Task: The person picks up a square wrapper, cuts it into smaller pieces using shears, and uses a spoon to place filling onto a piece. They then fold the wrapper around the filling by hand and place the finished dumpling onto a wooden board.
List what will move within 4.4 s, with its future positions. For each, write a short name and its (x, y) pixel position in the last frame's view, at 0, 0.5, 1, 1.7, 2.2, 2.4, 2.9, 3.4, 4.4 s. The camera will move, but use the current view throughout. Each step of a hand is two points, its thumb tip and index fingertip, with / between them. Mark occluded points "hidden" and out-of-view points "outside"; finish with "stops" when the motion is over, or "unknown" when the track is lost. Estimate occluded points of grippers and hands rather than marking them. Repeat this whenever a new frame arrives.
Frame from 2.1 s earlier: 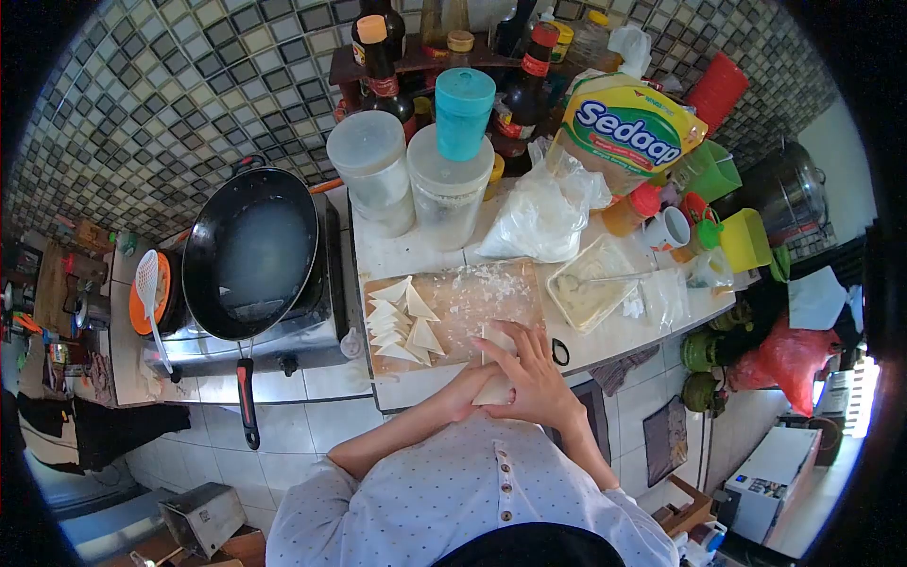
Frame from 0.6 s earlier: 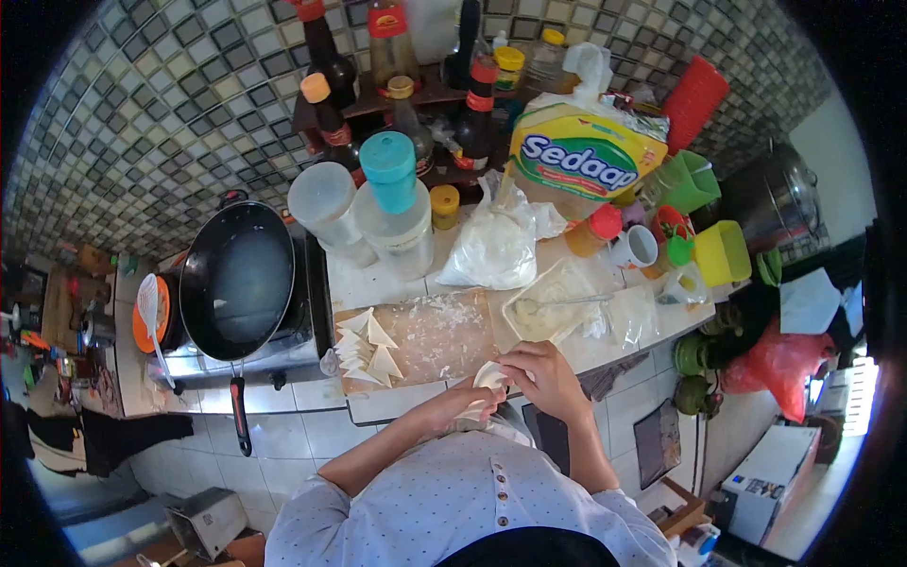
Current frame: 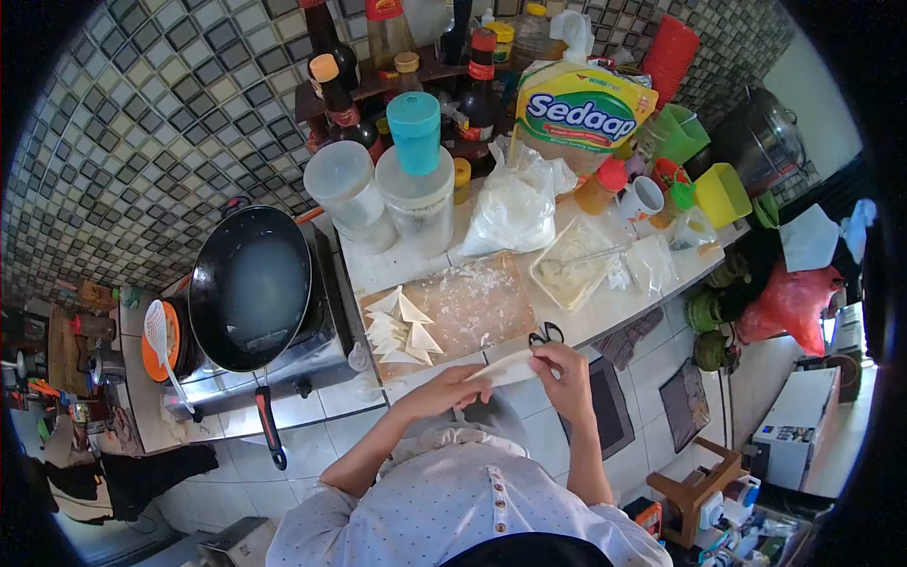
stack of pale dough wrappers: (502, 369) (494, 318) (495, 329) (500, 335) (494, 338) (489, 335) (478, 330) (491, 315) (483, 299)
black-handled scissors: (543, 330) (543, 330) (543, 330) (543, 330) (543, 330) (543, 330) (543, 330) (549, 343) (589, 338)
left hand: (491, 381)/(493, 394) (465, 319)/(464, 325) (460, 320)/(472, 329) (469, 324)/(482, 331) (465, 330)/(473, 335) (461, 329)/(466, 337) (453, 327)/(445, 327) (463, 317)/(465, 307) (450, 296)/(456, 304)
right hand: (534, 361)/(533, 351) (530, 321)/(526, 314) (533, 329)/(525, 325) (509, 381)/(528, 303) (508, 361)/(512, 320) (506, 360)/(509, 319) (549, 339)/(551, 326) (544, 356)/(560, 337) (560, 374)/(559, 339)

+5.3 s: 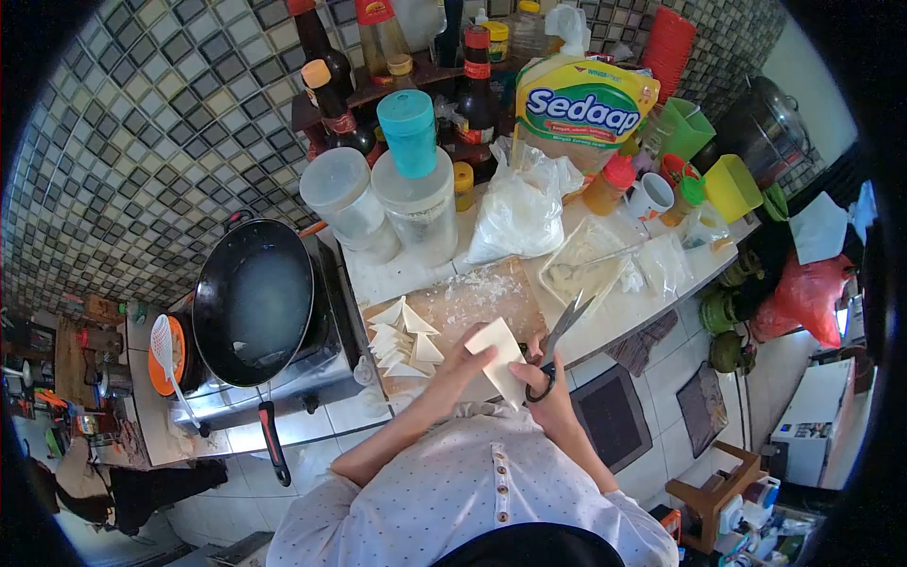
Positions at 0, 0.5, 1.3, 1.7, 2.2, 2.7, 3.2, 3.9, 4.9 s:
stack of pale dough wrappers: (499, 360) (465, 354) (509, 371) (510, 377) (516, 366) (515, 349) (508, 340) (462, 293) (471, 304)
black-handled scissors: (548, 350) (545, 353) (563, 338) (546, 345) (572, 329) (580, 325) (575, 326) (504, 377) (502, 366)
left hand: (491, 342)/(502, 333) (464, 332)/(481, 325) (524, 385)/(524, 392) (527, 395)/(522, 403) (511, 374)/(514, 375) (492, 348)/(490, 363) (470, 350)/(479, 328) (427, 309)/(431, 298) (449, 308)/(452, 326)
right hand: (514, 365)/(535, 354) (507, 367)/(531, 351) (531, 365)/(547, 339) (520, 377)/(528, 361) (539, 359)/(558, 342) (548, 348)/(571, 335) (542, 347)/(560, 332) (501, 409)/(508, 371) (493, 395)/(495, 364)

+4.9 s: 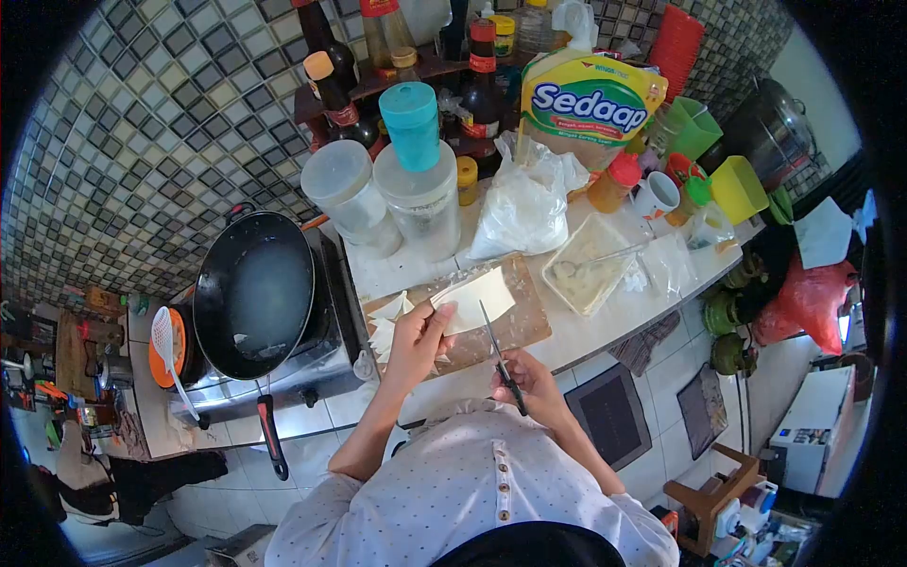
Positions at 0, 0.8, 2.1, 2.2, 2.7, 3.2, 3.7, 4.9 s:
stack of pale dough wrappers: (472, 301) (471, 346) (474, 380) (473, 379) (473, 382) (477, 376) (482, 367) (486, 370)
black-handled scissors: (502, 366) (506, 399) (470, 388) (471, 384) (462, 385) (466, 377) (524, 438) (513, 414)
left hand: (450, 304)/(453, 322) (445, 354)/(452, 375) (453, 385)/(464, 397) (451, 384)/(462, 395) (458, 386)/(462, 401) (457, 383)/(460, 398) (458, 377)/(464, 393) (463, 381)/(476, 387)
right hand: (492, 393)/(495, 361) (501, 424)/(503, 407) (496, 394)/(481, 364) (499, 386)/(479, 362) (493, 386)/(473, 366) (490, 391)/(476, 359) (535, 465)/(529, 434) (517, 446)/(513, 422)

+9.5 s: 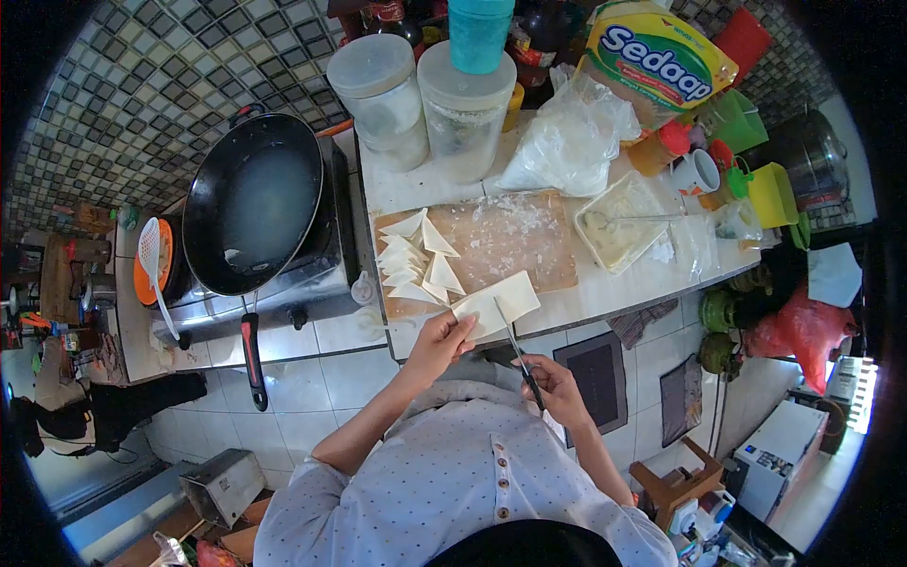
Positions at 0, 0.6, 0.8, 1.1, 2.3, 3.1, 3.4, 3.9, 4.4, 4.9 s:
stack of pale dough wrappers: (495, 305) (495, 306) (495, 306) (497, 311) (483, 292) (506, 274) (521, 270) (518, 269) (517, 268) (524, 276)
black-handled scissors: (519, 354) (518, 352) (519, 351) (519, 350) (522, 337) (596, 304) (588, 315) (572, 304) (567, 317) (571, 309)
left hand: (472, 316)/(479, 329) (472, 314)/(477, 333) (473, 315)/(478, 333) (477, 320)/(481, 337) (471, 293)/(482, 306) (497, 276)/(498, 288) (516, 279)/(503, 267) (519, 291)/(498, 251) (522, 293)/(495, 245) (525, 291)/(513, 258)
right hand: (518, 390)/(518, 361) (518, 389)/(516, 358) (519, 388)/(518, 356) (517, 385)/(516, 355) (520, 361)/(518, 330) (590, 318)/(596, 295) (586, 336)/(599, 312) (584, 309)/(590, 293) (568, 310)/(575, 299) (564, 307)/(575, 283)

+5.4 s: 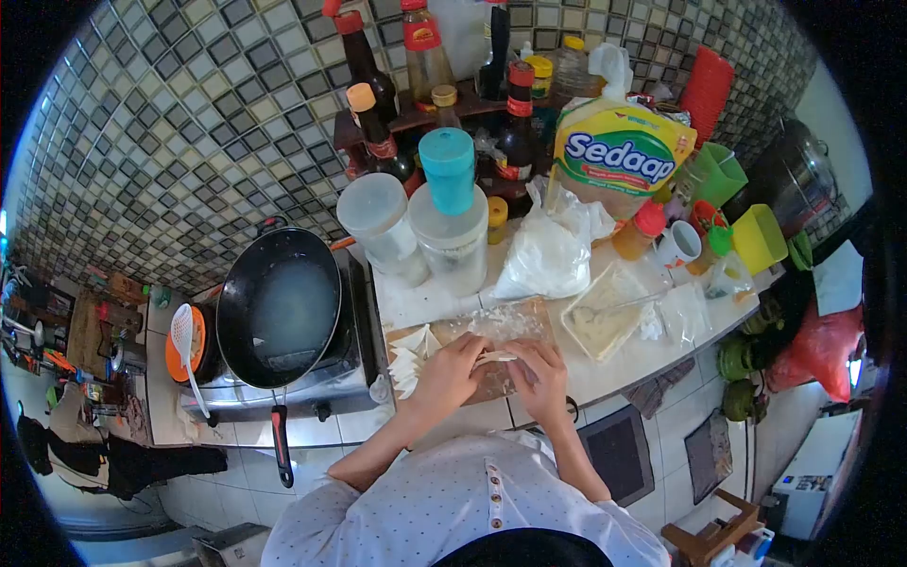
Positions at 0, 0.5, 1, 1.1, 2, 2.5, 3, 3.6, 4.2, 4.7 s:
left hand: (484, 367)/(487, 346) (486, 370)/(485, 346) (481, 376)/(486, 357) (485, 378)/(492, 353) (474, 376)/(487, 351) (483, 375)/(493, 346) (475, 383)/(489, 337) (494, 388)/(476, 341) stops
right hand: (515, 364)/(509, 346) (518, 365)/(517, 351) (518, 360)/(513, 342) (518, 362)/(512, 343) (524, 376)/(517, 358) (520, 376)/(515, 354) (514, 378)/(513, 355) stops

